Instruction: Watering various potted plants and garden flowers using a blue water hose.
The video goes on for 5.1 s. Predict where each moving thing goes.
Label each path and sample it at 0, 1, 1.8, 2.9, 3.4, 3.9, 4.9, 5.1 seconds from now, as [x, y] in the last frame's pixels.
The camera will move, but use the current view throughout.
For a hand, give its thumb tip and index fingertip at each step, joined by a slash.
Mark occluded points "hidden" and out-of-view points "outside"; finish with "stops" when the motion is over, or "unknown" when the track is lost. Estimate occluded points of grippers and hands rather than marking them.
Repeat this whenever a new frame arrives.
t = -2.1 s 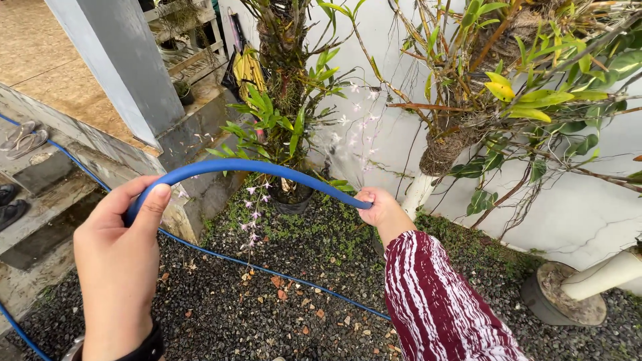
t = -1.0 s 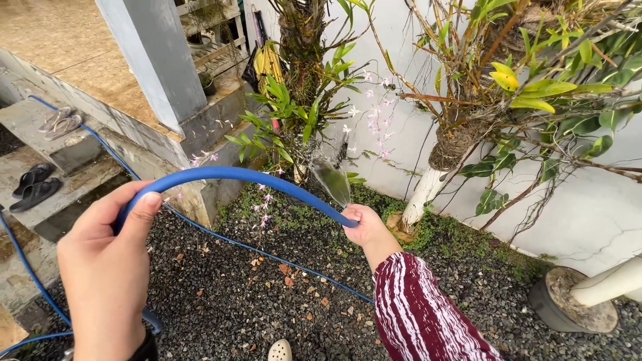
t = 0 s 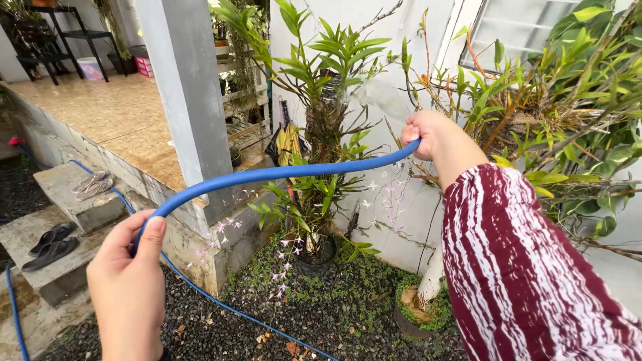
blue water hose: [276, 172] [266, 150] [229, 181] [173, 169] [140, 155] [154, 134] [180, 161] [183, 165]
left hand: [158, 221]/[156, 214] [159, 225]/[153, 217] [129, 221]/[125, 215] [90, 186]/[87, 185] unknown
right hand: [408, 119]/[411, 121] [374, 29]/[375, 31] [366, 147]/[366, 146] [320, 159]/[315, 166] [271, 166]/[271, 165] [286, 175]/[283, 174] [284, 202]/[283, 201] [282, 209]/[282, 208]

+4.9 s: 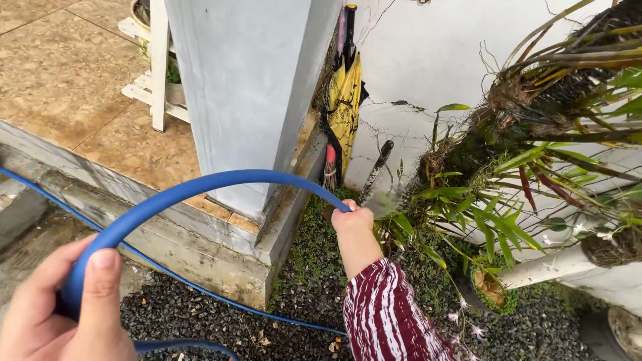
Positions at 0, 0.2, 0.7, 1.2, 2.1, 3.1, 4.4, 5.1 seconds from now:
blue water hose: [209, 182] [212, 184] [227, 144] [281, 137] [238, 182] [392, 324] [560, 274] [464, 240]
left hand: [102, 256]/[93, 254] [112, 248]/[101, 241] [99, 219]/[87, 212] [194, 193]/[188, 180] [169, 220]/[155, 210] outside/[423, 346] [473, 269]/[458, 256] [342, 298]/[325, 289]
right hand: [359, 206]/[360, 207] [359, 218]/[361, 218] [400, 165]/[401, 164] [443, 136]/[442, 132] [376, 207]/[377, 209] [427, 344]/[419, 341] outside [582, 200]/[588, 214]

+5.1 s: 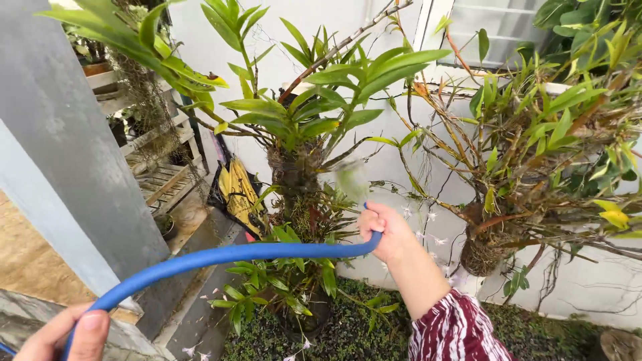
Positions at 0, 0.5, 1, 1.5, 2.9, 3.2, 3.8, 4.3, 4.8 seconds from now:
blue water hose: [231, 254] [285, 182] [361, 252] [363, 270] [389, 185] [375, 183] [467, 139] [474, 114] [433, 112]
left hand: [92, 316]/[94, 315] outside/[125, 342] outside outside [217, 290]/[215, 278] [220, 270]/[218, 264] [337, 196]/[325, 196] [337, 152]/[329, 159] [276, 152]/[278, 156]
right hand: [368, 202]/[375, 213] [403, 132]/[408, 137] [516, 192]/[526, 203] [561, 204]/[568, 217] [605, 189]/[613, 194] [568, 167]/[575, 171] outside outside outside

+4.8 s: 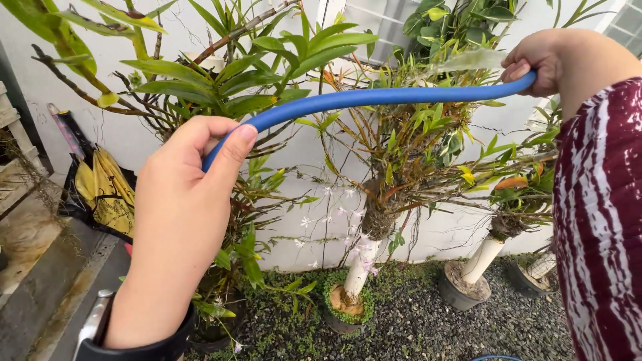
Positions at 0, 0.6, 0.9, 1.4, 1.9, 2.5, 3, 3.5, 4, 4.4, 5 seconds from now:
blue water hose: [371, 96] [359, 106] [360, 108] [320, 147] [258, 228] [222, 222] [257, 246] [294, 241] [303, 250] [329, 261] [379, 272]
left hand: [251, 135]/[247, 141] [215, 149]/[214, 158] [209, 153]/[209, 159] [176, 195]/[181, 194] [144, 276]/[141, 261] [84, 277]/[74, 267] [133, 295]/[125, 286] [197, 294]/[194, 287] [216, 323]/[212, 309] [245, 333]/[242, 315] [317, 328]/[310, 311]
right hand: [503, 63]/[510, 66] [511, 63]/[516, 64] [514, 70]/[516, 72] [498, 131]/[497, 139] [411, 232]/[413, 240] [388, 230]/[391, 240] [425, 244]/[426, 254] [413, 266]/[420, 276] [416, 261]/[419, 269] [449, 251]/[452, 262] [512, 265]/[516, 279]

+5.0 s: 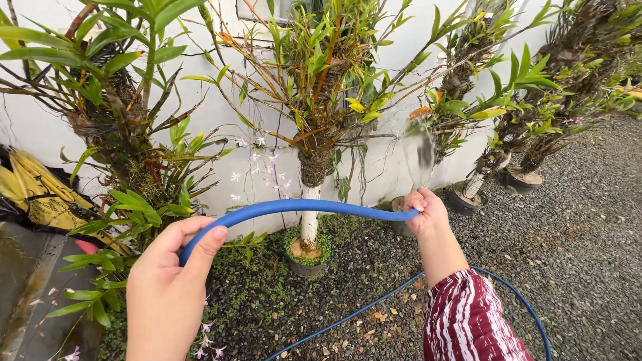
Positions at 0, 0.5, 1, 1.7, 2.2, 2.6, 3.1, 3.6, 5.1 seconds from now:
blue water hose: [299, 205] [286, 204] [260, 144] [248, 143] [233, 152] [209, 167] [118, 158] [178, 163] [296, 225]
left hand: [219, 234]/[216, 226] [197, 238]/[194, 225] [143, 185]/[142, 179] [124, 193]/[122, 183] [107, 205]/[102, 193] [87, 220]/[81, 208] outside [23, 227]/[13, 215] [227, 261]/[218, 243]
right hand: [421, 186]/[424, 196] [409, 188]/[414, 199] [398, 92]/[405, 97] [385, 83]/[388, 85] [373, 92]/[376, 96] [349, 128]/[351, 130] [289, 99]/[294, 103] [341, 112]/[345, 116] [406, 203]/[413, 211]

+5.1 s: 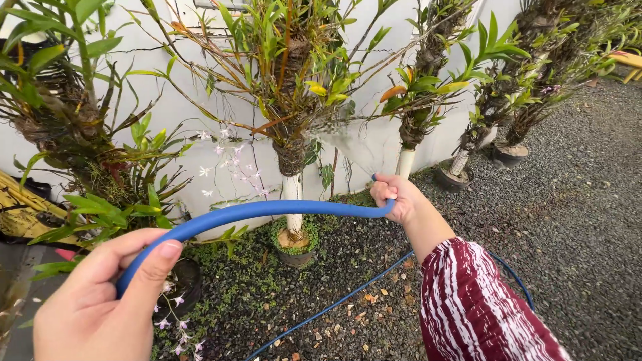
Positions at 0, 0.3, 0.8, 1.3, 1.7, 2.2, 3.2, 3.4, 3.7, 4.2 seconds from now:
blue water hose: [261, 208] [296, 191] [369, 169] [366, 152] [430, 150] [380, 57] [397, 37] [400, 34] [400, 42] [390, 67]
left hand: [172, 249]/[163, 231] [242, 212]/[231, 200] [357, 158]/[346, 151] [370, 146]/[359, 140] [465, 139]/[451, 132] [472, 108]/[447, 129] [560, 77]/[534, 79] [563, 78]/[537, 80] [562, 83]/[537, 85] [559, 96]/[532, 95]
right hand: [378, 177]/[385, 184] [391, 168]/[395, 174] [397, 182]/[391, 182] [380, 162]/[377, 163] [409, 120]/[418, 123] [369, 54]/[380, 52] outside outside outside [364, 25]/[369, 26]

